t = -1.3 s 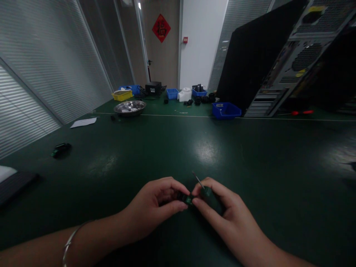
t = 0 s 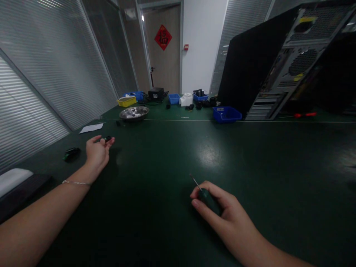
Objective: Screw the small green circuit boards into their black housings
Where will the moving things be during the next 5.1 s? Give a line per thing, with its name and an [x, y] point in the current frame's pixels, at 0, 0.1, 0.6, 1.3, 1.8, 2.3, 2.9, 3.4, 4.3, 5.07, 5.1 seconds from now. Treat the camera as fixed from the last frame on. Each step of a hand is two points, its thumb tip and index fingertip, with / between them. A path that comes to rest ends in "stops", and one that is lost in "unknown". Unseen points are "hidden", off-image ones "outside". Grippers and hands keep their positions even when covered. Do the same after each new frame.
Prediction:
green-handled screwdriver: [207, 197] [206, 196] [204, 198] [199, 194] [196, 199] [195, 199] [196, 201] stops
small black housing: [106, 139] [109, 137] [144, 144] [169, 180] [170, 182] [171, 183] [171, 182] [174, 184] [175, 186] stops
left hand: [101, 132]/[101, 131] [104, 132]/[105, 131] [142, 145]/[144, 142] [177, 186]/[173, 181] [177, 189]/[180, 185] [179, 193]/[182, 185] [177, 192]/[180, 183] [174, 180]/[183, 182] [174, 181]/[182, 186] stops
right hand: [193, 200]/[190, 201] [193, 201]/[189, 201] [192, 202]/[187, 198] [194, 199]/[185, 183] [193, 203]/[180, 186] [193, 204]/[181, 187] [193, 206]/[179, 189] stops

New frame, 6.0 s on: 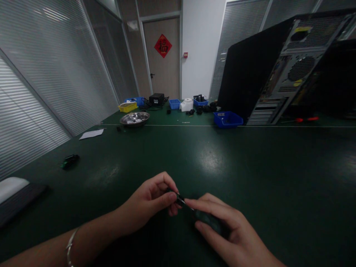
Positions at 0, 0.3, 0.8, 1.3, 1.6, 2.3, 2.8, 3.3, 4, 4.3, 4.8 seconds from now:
green-handled screwdriver: [201, 217] [202, 217] [202, 214] [202, 213] [202, 214] [202, 216] [206, 210] [206, 206] [198, 248] [204, 228] [211, 215]
small black housing: [177, 197] [173, 185] [172, 179] [173, 192] [176, 195] [178, 199] [176, 196] [183, 218] [176, 193] [178, 198] [187, 213]
small green circuit board: hidden hidden [170, 182] [174, 193] hidden hidden hidden hidden hidden [188, 231] [189, 225]
left hand: [179, 195]/[177, 194] [176, 187]/[175, 179] [174, 186]/[180, 174] [174, 192]/[185, 191] [178, 195]/[186, 192] [179, 193]/[186, 198] [177, 189]/[185, 195] [181, 243]/[202, 234] [179, 195]/[187, 184] [180, 204]/[185, 190] [191, 219]/[190, 206]
right hand: [197, 223]/[181, 203] [197, 222]/[181, 202] [198, 220]/[184, 200] [196, 218]/[182, 199] [196, 218]/[182, 200] [197, 221]/[182, 203] [199, 211]/[186, 195] [201, 207]/[190, 191] [206, 251]/[180, 241] [199, 234]/[189, 238] [197, 224]/[193, 220]

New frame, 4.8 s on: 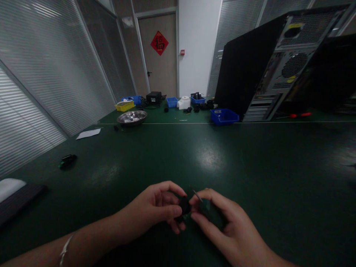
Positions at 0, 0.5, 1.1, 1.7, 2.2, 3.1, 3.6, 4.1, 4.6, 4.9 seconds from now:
green-handled screwdriver: [207, 207] [204, 213] [204, 213] [204, 210] [204, 209] [204, 209] [202, 213] [202, 215] [202, 207] [200, 204]
small black housing: [184, 205] [184, 211] [185, 214] [186, 214] [186, 212] [119, 143] [95, 146] [104, 143] [178, 190] [172, 188]
small green circuit board: [186, 217] [187, 221] [187, 223] [188, 221] [189, 221] hidden hidden hidden [178, 191] [172, 186]
left hand: [187, 210]/[187, 199] [189, 234]/[190, 203] [190, 231]/[194, 207] [193, 235]/[195, 212] [191, 233]/[194, 206] [119, 140]/[122, 136] [96, 138]/[98, 137] [103, 136]/[105, 135] [180, 190]/[185, 181] [179, 200]/[183, 184]
right hand: [193, 215]/[189, 212] [193, 219]/[188, 218] [194, 219]/[187, 216] [194, 218]/[186, 212] [193, 214]/[186, 205] [193, 217]/[186, 210] [192, 220]/[184, 212] [191, 221]/[185, 215] [197, 207]/[189, 187] [195, 207]/[183, 192]

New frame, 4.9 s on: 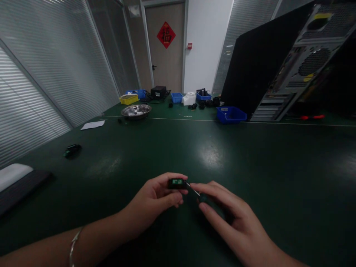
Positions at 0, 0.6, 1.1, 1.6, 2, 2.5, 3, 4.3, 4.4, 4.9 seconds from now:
small black housing: [177, 183] [175, 187] [176, 189] [176, 191] [177, 191] [176, 191] [174, 186] [176, 189] stops
small green circuit board: [177, 182] [175, 187] [175, 188] [174, 189] [174, 189] [174, 189] [175, 188] [175, 189] [176, 189] hidden
left hand: [184, 195]/[188, 180] [183, 195]/[189, 186] [181, 188]/[187, 188] [181, 191]/[189, 190] [179, 192]/[188, 190] [180, 193]/[188, 190] [179, 192]/[178, 184] [180, 188]/[186, 190] stops
right hand: [201, 204]/[188, 188] [200, 204]/[185, 190] [199, 206]/[184, 191] [199, 208]/[183, 193] [198, 209]/[183, 195] [197, 210]/[182, 197] [198, 205]/[185, 191] [197, 207]/[183, 192] stops

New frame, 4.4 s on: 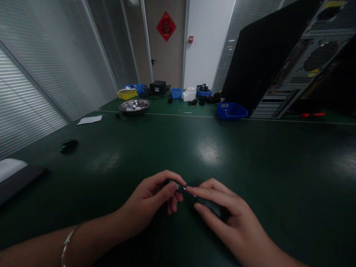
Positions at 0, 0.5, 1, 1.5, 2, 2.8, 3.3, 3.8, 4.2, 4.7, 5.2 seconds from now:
green-handled screwdriver: [204, 203] [205, 204] [204, 205] [208, 195] [208, 195] [200, 224] [208, 199] [210, 203] [213, 199] [213, 200] [216, 200]
small black housing: [175, 185] [178, 187] [177, 188] [175, 198] [175, 205] [171, 174] [176, 175] [186, 198] [187, 199] [189, 201] [178, 176]
small green circuit board: [176, 185] hidden hidden hidden hidden hidden [194, 203] [190, 211] [191, 212] [193, 211] [178, 178]
left hand: [180, 185]/[186, 187] [177, 184]/[185, 186] [179, 185]/[186, 188] [181, 206]/[188, 196] [188, 226]/[179, 209] [179, 180]/[176, 172] [177, 178]/[183, 173] [187, 208]/[190, 193] [193, 222]/[192, 194] [197, 223]/[196, 197] [180, 182]/[183, 170]
right hand: [196, 204]/[183, 189] [197, 206]/[183, 191] [197, 206]/[181, 194] [202, 195]/[190, 181] [203, 195]/[189, 183] [202, 230]/[190, 228] [201, 206]/[197, 209] [197, 211]/[195, 208] [196, 207]/[196, 205] [197, 206]/[197, 207] [202, 203]/[199, 202]

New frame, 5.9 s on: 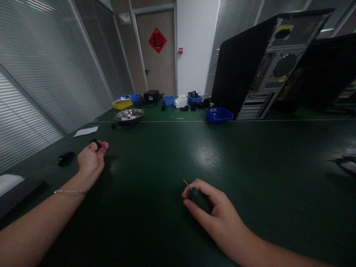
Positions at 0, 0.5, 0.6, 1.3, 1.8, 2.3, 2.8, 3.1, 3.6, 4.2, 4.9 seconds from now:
green-handled screwdriver: [196, 196] [196, 195] [194, 194] [187, 198] stops
small black housing: [97, 144] [127, 144] [146, 157] [162, 182] [161, 185] [160, 186] [161, 186] [161, 187] [159, 179] [164, 183] [163, 185]
left hand: [97, 137]/[99, 136] [126, 145]/[132, 140] [144, 154]/[147, 147] [166, 189]/[173, 182] [168, 189]/[173, 185] [166, 189]/[173, 187] [168, 189]/[174, 186] [167, 191]/[175, 187] [162, 182]/[169, 177] [169, 193]/[166, 177] [164, 187]/[173, 183]
right hand: [186, 202]/[182, 200] [185, 201]/[181, 200] [185, 199]/[181, 191] [183, 201]/[170, 186] [181, 204]/[169, 188] [182, 205]/[170, 190] [182, 206]/[169, 193] [182, 205]/[170, 192] [182, 203]/[171, 190] stops

